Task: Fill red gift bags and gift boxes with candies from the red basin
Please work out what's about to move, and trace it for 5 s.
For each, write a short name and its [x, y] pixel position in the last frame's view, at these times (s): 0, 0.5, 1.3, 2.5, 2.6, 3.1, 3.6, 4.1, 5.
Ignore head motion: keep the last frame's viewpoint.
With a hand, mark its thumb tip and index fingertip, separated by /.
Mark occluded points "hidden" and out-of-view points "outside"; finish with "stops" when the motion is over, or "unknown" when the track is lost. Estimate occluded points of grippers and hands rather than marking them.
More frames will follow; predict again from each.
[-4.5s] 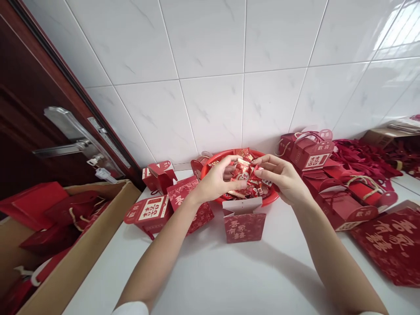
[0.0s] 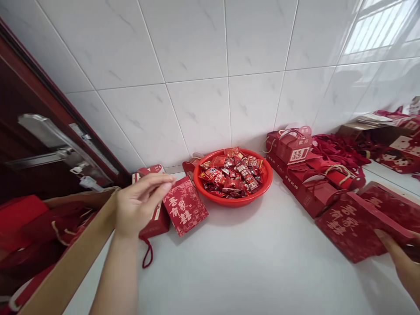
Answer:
red floral gift bag with gold characters: [184, 207] [184, 207] [201, 225] [235, 233] [231, 230] [228, 222] stops
left hand: [171, 184]/[173, 182] [165, 190]/[162, 180] [174, 189]/[173, 189] [230, 238]/[233, 214] [222, 231]/[230, 210] [214, 209]/[221, 206] [215, 204]/[223, 198] [221, 187]/[227, 185] [235, 200]/[237, 193]

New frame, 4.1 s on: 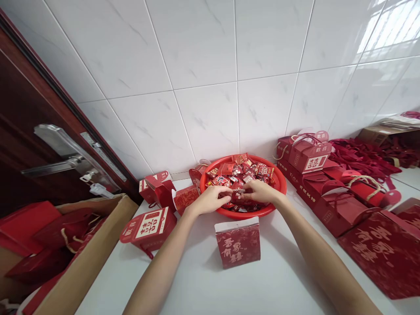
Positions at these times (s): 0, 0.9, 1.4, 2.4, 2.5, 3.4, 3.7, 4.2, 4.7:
white candy packet with red characters: hidden [244, 172] [248, 171] [252, 173] [252, 172] [255, 169] stops
left hand: [230, 198]/[236, 195] [245, 212]/[247, 204] [248, 214]/[245, 207] [245, 215]/[245, 215] [245, 215]/[245, 216] [249, 209]/[256, 213] [252, 215]/[256, 211] [243, 194]/[249, 186] [237, 192]/[241, 188]
right hand: [240, 196]/[247, 198] [249, 171]/[252, 177] [253, 173]/[255, 177] [257, 169]/[260, 172] [258, 168]/[260, 171] [260, 165]/[263, 168] stops

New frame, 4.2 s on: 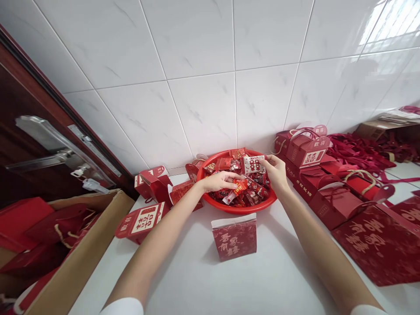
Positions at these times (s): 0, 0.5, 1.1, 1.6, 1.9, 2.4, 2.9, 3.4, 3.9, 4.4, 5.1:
left hand: [240, 189]/[246, 181] [234, 187]/[238, 183] [225, 205]/[222, 202] [236, 210]/[227, 202] [234, 208]/[231, 201] [235, 198]/[240, 190] [218, 187]/[222, 190] [219, 201]/[220, 194] [222, 203]/[222, 189] [222, 200]/[223, 191] [223, 183]/[225, 187]

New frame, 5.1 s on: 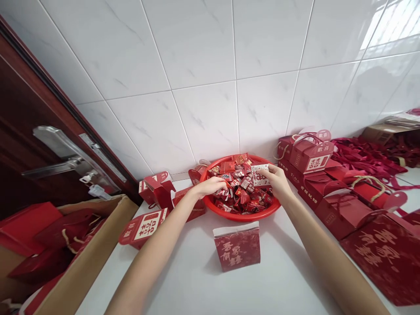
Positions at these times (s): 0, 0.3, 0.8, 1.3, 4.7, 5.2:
left hand: [225, 188]/[227, 191] [223, 185]/[233, 179] [223, 192]/[234, 182] [219, 194]/[232, 197] [238, 216]/[236, 207] [239, 217]/[238, 209]

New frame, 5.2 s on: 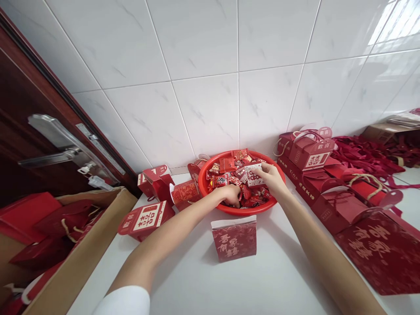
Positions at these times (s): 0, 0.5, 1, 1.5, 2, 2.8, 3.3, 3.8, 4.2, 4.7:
left hand: [237, 213]/[236, 205] [242, 200]/[240, 200] [242, 191]/[242, 186] [237, 175]/[239, 181] [238, 181]/[242, 179] [233, 192]/[232, 195] [244, 189]/[230, 193] [238, 200]/[232, 198] [238, 184]/[237, 179] [237, 184]/[236, 179]

